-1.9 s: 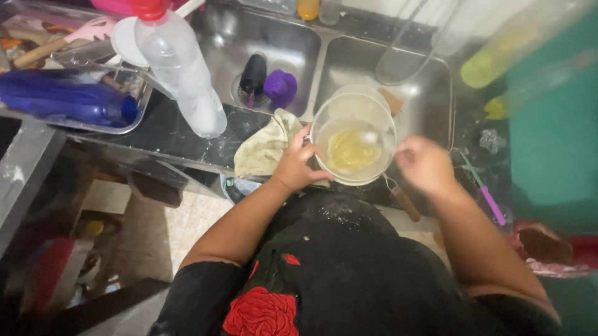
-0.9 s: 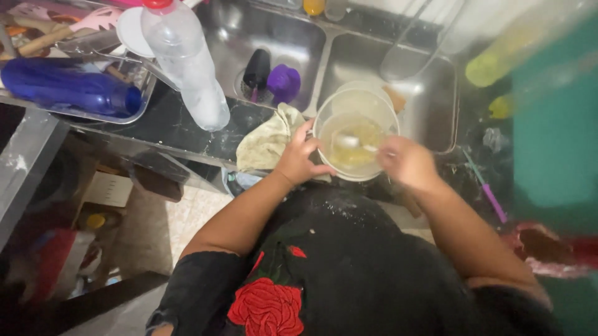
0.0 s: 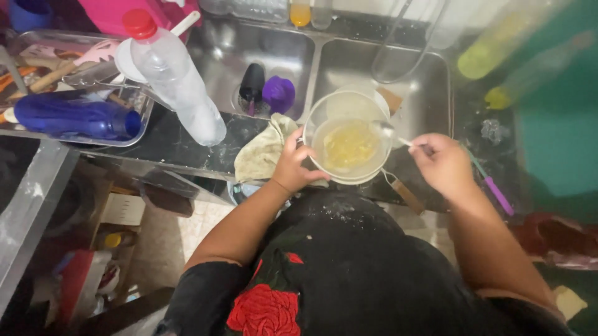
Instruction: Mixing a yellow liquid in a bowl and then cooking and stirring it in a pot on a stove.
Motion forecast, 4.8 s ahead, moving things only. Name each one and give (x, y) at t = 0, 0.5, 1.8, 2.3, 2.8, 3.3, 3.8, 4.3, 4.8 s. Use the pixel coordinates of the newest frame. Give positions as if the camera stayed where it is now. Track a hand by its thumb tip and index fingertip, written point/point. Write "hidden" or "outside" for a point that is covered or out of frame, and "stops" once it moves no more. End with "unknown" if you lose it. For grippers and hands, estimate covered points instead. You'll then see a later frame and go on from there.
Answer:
mesh strainer with wooden handle: (348, 136) (355, 131) (363, 122) (363, 110) (357, 108) (352, 108) (352, 111) (355, 114) (358, 111)
metal spoon: (400, 139) (406, 154) hidden hidden (377, 159) (380, 156) (377, 160) (374, 164) (371, 168)
left hand: (332, 178)/(312, 157) (337, 178)/(315, 155) (334, 170)/(317, 145) (339, 161)/(320, 138) (340, 158)/(316, 138) (339, 162)/(313, 145) (339, 166)/(310, 148) (341, 168)/(314, 154) (347, 165)/(317, 151)
right hand: (414, 149)/(414, 143) (410, 156)/(401, 148) (396, 151)/(391, 146) (398, 165)/(393, 153) (391, 171)/(384, 160) (393, 171)/(385, 158) (405, 170)/(397, 154) (395, 169)/(391, 158) (383, 186)/(377, 173)

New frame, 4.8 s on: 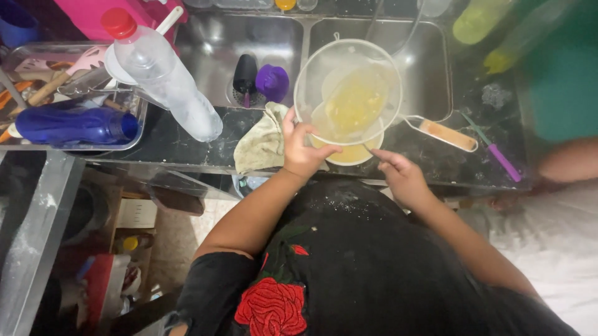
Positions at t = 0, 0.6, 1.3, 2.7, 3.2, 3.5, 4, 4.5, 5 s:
mesh strainer with wooden handle: (349, 92) (362, 88) (347, 87) (358, 83) (358, 83) (358, 83) (358, 83) hidden hidden
white plastic bowl: (347, 133) (347, 133) (347, 133) (347, 133) (337, 130) (341, 127) (398, 234) outside outside
metal spoon: (367, 149) (364, 152) (372, 146) (380, 137) (370, 134) (377, 138) (421, 285) outside outside
left hand: (342, 148)/(311, 137) (351, 146)/(321, 130) (341, 141)/(311, 130) (343, 94)/(328, 84) (313, 126)/(304, 128) (320, 116)/(306, 116) (385, 214)/(396, 195) outside outside
right hand: (381, 165)/(374, 153) (383, 165)/(372, 152) (387, 161)/(378, 147) (402, 153)/(395, 144) (379, 151)/(377, 139) (382, 162)/(383, 148) (410, 310)/(422, 300) outside outside

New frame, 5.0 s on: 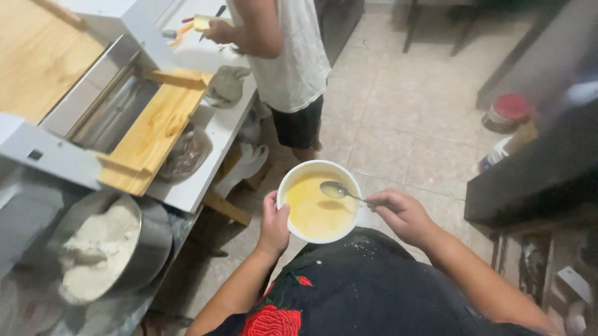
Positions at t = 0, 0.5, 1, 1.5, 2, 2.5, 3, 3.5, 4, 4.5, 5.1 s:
white plastic bowl: (320, 202) (403, 98) (439, 30) outside outside outside outside outside outside outside outside
metal spoon: (353, 196) (437, 99) (476, 4) outside outside outside outside outside outside outside outside
left hand: (285, 206)/(279, 194) (379, 84)/(376, 82) (416, 20)/(411, 19) outside outside outside outside outside outside outside outside
right hand: (377, 206)/(368, 201) (455, 109)/(449, 112) (495, 4)/(490, 8) outside outside outside outside outside outside outside outside

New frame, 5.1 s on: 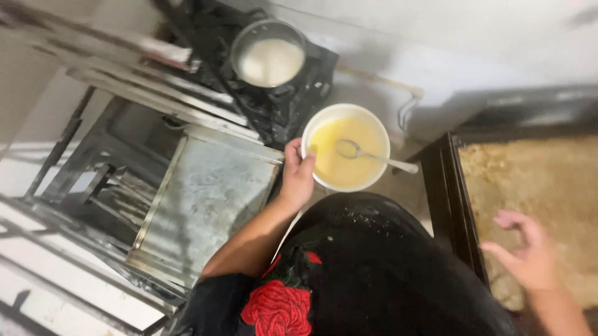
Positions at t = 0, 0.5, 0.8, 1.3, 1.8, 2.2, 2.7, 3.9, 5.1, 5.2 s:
white plastic bowl: (346, 147) (333, 123) (327, 82) (281, 63) (246, 64) (246, 57) (244, 54) (245, 53) (250, 38) (251, 31)
metal spoon: (376, 157) (357, 112) (345, 71) (304, 17) outside (276, 35) (299, 36) hidden (290, 21) (292, 13)
left hand: (311, 154)/(305, 142) (303, 140)/(290, 127) (302, 102)/(287, 93) (271, 89)/(255, 90) (249, 93)/(233, 100) (248, 84)/(232, 93) (247, 80)/(230, 87) (250, 78)/(232, 88) (250, 53)/(227, 57) (251, 44)/(229, 46)
right hand: (483, 248)/(499, 217) (376, 113)/(385, 92) (360, 47)/(358, 47) outside/(318, 4) outside (280, 30)/(281, 34) (298, 25)/(300, 29) (276, 45)/(278, 48) (299, 8)/(296, 13) outside/(298, 4)

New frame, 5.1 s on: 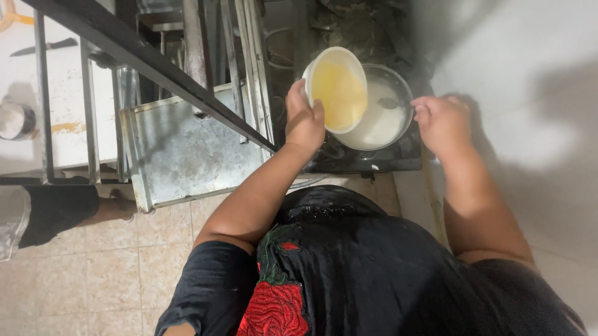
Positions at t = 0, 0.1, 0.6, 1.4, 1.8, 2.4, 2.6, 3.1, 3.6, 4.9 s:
white plastic bowl: (335, 91) (339, 89) (370, 79) (385, 74) (383, 80) (390, 87) (390, 84) (383, 90) (386, 93) (382, 97)
metal spoon: (402, 105) (407, 104) (412, 81) (396, 96) (386, 97) (409, 82) (388, 101) (401, 91) (431, 81) (429, 96)
left hand: (318, 102)/(302, 81) (322, 99)/(310, 77) (343, 91)/(347, 58) (348, 83)/(370, 51) (357, 83)/(374, 52) (367, 86)/(382, 57) (367, 86)/(385, 57) (360, 90)/(378, 62) (364, 93)/(380, 64) (365, 96)/(377, 68)
right hand: (419, 106)/(416, 105) (428, 107)/(422, 105) (437, 97)/(429, 86) (427, 109)/(416, 109) (418, 103)/(406, 107) (437, 89)/(426, 95) (421, 106)/(408, 109) (436, 103)/(430, 102) (454, 94)/(449, 91) (458, 112)/(451, 112)

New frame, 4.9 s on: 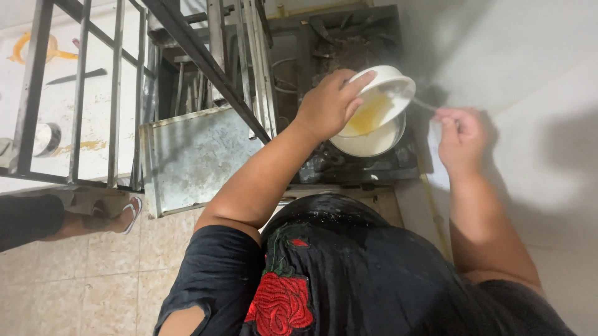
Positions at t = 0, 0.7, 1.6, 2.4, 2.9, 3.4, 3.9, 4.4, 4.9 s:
white plastic bowl: (376, 99) (382, 94) (395, 96) (387, 102) (366, 99) (344, 104) (333, 158) (202, 205) (201, 196)
metal spoon: (419, 103) (407, 116) (407, 124) (409, 126) (387, 143) (379, 142) (385, 129) (389, 118) (386, 131)
left hand: (360, 98)/(369, 75) (369, 106)/(382, 82) (372, 106)/(388, 89) (360, 116)/(376, 99) (333, 107)/(340, 86) (326, 119)/(306, 103) (299, 154)/(298, 155) (165, 220)/(175, 216) (176, 220)/(183, 221)
right hand: (446, 116)/(440, 115) (423, 123)/(417, 123) (416, 135)/(411, 125) (421, 138)/(414, 129) (411, 151)/(403, 148) (397, 145)/(395, 144) (386, 134)/(387, 130) (403, 115)/(404, 114) (401, 117)/(400, 118)

